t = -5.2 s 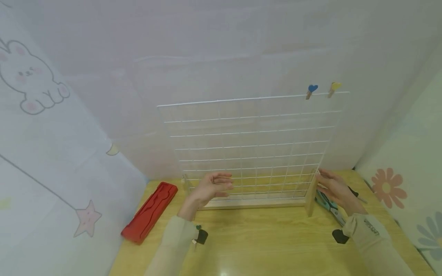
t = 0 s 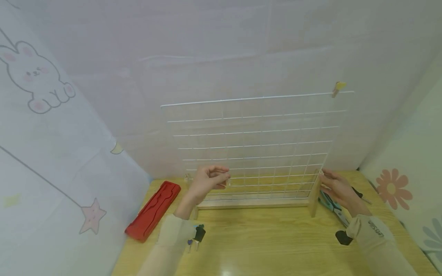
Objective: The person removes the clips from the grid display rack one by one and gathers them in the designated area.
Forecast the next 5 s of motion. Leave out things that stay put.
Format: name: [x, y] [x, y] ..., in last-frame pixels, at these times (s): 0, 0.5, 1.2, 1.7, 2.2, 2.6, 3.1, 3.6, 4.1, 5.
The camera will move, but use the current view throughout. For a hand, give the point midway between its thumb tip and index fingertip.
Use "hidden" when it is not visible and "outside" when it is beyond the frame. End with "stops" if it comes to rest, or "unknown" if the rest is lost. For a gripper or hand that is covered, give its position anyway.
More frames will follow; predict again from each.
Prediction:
blue heart wooden clip: [228, 183] [217, 205] [182, 232] [180, 241] [182, 242] [183, 244] [181, 244] [181, 244] hidden hidden
left hand: [224, 173] [211, 198] [177, 230] [174, 239] [175, 240] [176, 242] [170, 238] [184, 218] [218, 191] [275, 136]

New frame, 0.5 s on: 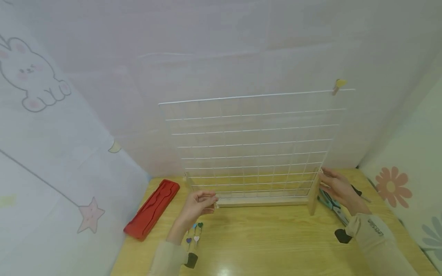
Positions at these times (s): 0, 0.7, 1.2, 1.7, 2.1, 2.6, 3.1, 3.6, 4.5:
blue heart wooden clip: [216, 205] [181, 231] [179, 240] [181, 241] [182, 243] [181, 243] [181, 243] hidden hidden
left hand: [210, 197] [176, 229] [173, 238] [174, 239] [175, 241] [169, 237] [183, 217] [217, 190] [275, 135]

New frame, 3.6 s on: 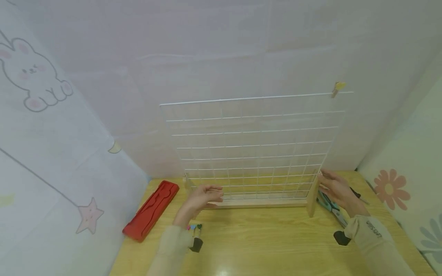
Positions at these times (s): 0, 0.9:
left hand: [216, 191] [274, 136]

